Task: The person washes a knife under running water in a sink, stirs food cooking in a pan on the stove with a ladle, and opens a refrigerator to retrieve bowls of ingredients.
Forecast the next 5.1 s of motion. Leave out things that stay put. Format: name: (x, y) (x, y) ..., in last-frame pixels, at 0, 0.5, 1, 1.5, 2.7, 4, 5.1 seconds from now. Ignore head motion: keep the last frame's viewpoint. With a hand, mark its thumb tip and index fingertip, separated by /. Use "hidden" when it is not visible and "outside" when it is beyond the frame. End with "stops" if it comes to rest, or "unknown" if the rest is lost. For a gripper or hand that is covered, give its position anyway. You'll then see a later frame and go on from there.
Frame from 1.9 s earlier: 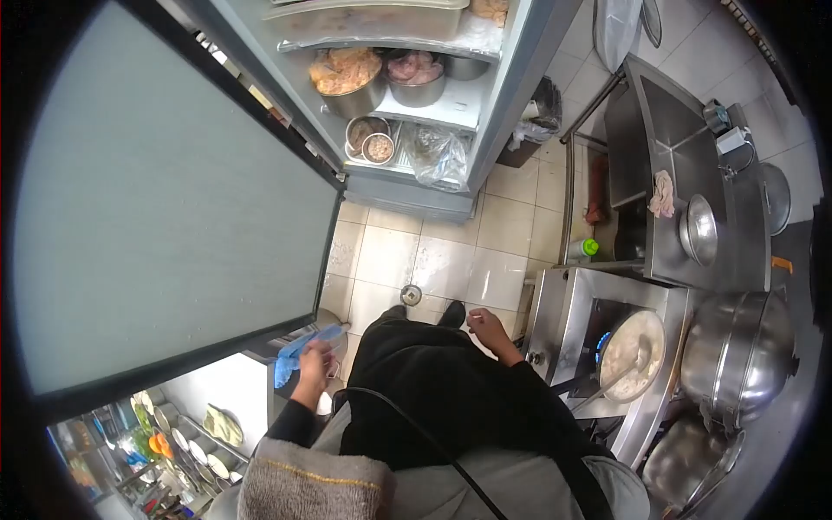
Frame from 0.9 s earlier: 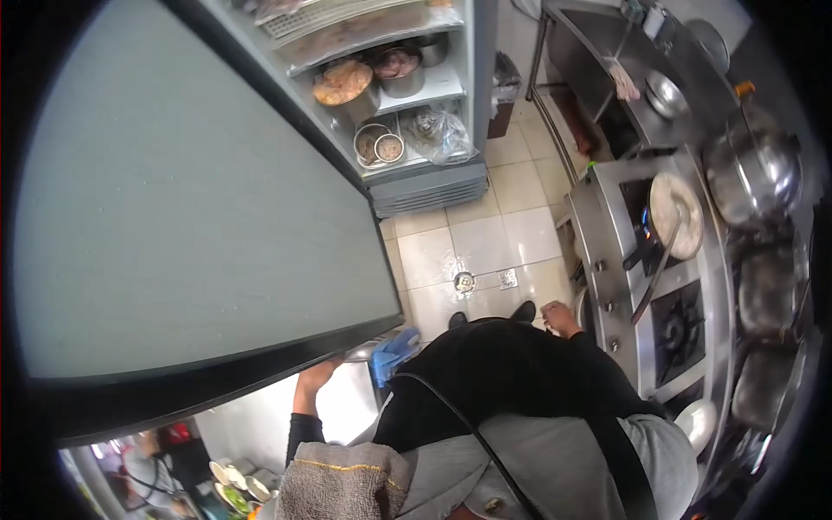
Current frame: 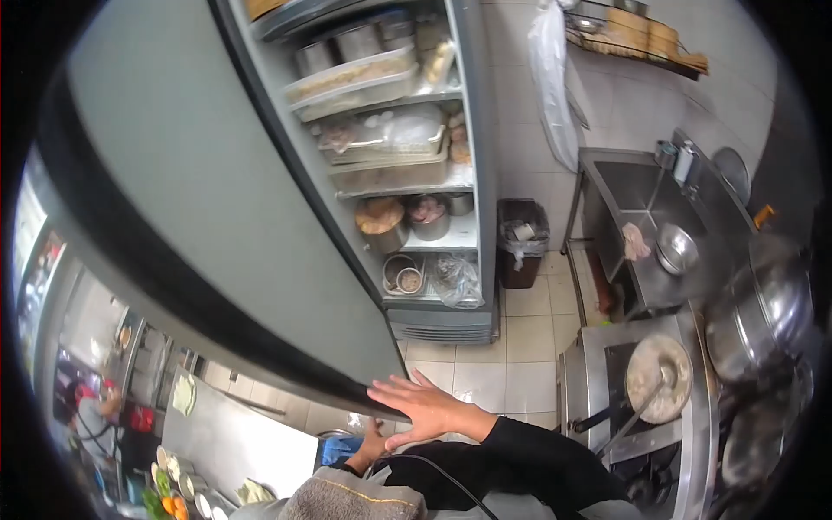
grey refrigerator door: (221, 221) (261, 277) stops
steel bowl of breaded pieces: hidden hidden hidden hidden (409, 298) (383, 326) (316, 137)
steel pot of pale meat: (358, 42) (358, 42) (358, 42) (358, 42) (358, 42) (358, 42) (451, 104)
left hand: (395, 432)/(378, 414) (422, 326)/(428, 326) (420, 190)/(425, 187) (422, 195)/(426, 196) (402, 317)/(403, 316) (370, 342)/(371, 341) (284, 155)/(284, 160)
right hand: (394, 446)/(375, 388) (492, 379)/(496, 374) (506, 403)/(506, 404) (511, 364)/(514, 364) (440, 292)/(442, 289) (358, 53)/(364, 41) (473, 84)/(479, 85)

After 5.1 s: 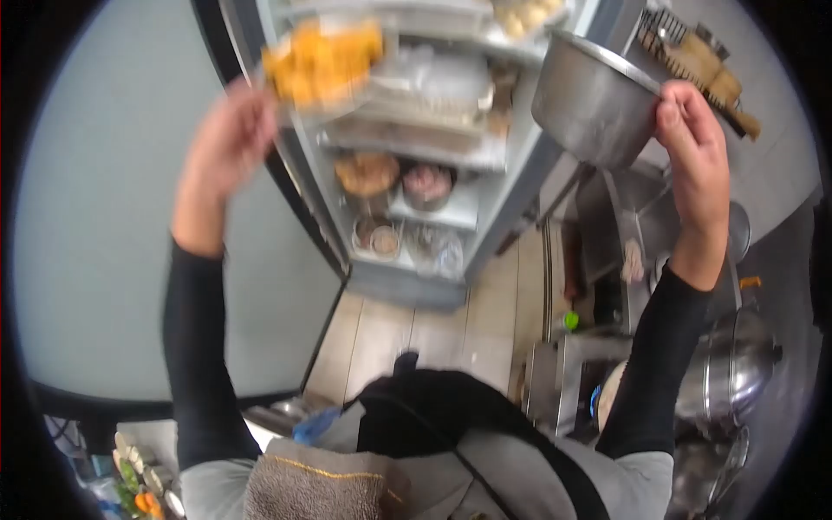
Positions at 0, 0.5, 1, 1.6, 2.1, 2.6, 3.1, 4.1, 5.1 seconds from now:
grey refrigerator door: (137, 247) (137, 247) (137, 247) (137, 247) (137, 247) (137, 247) (137, 247) (215, 277) (456, 162)
steel pot of pale meat: (598, 101) (523, 242) (483, 302) (471, 305) (468, 285) (459, 195) (458, 199) (488, 206) hidden

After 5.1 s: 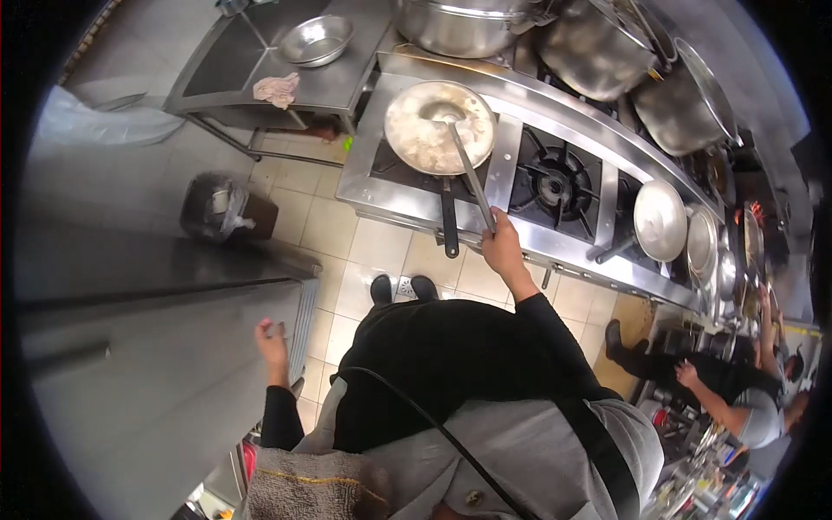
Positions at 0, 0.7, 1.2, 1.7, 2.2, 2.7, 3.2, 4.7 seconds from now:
long metal ladle: (471, 175) (461, 221) (506, 196) (488, 185) (474, 170) (496, 175) (492, 172) hidden
left hand: (280, 327)/(270, 320) (411, 226)/(424, 233) (449, 207)/(462, 228) (448, 209)/(466, 225) (330, 289)/(334, 289) (336, 347)/(333, 346) (334, 326)/(335, 322) (387, 454)/(382, 452)
right hand: (487, 232)/(497, 209) (489, 296)/(500, 278) (524, 261)/(532, 244) (492, 225)/(492, 215) (486, 236)/(495, 219) (509, 238)/(519, 219) (488, 231)/(495, 242) (346, 302)/(322, 302)

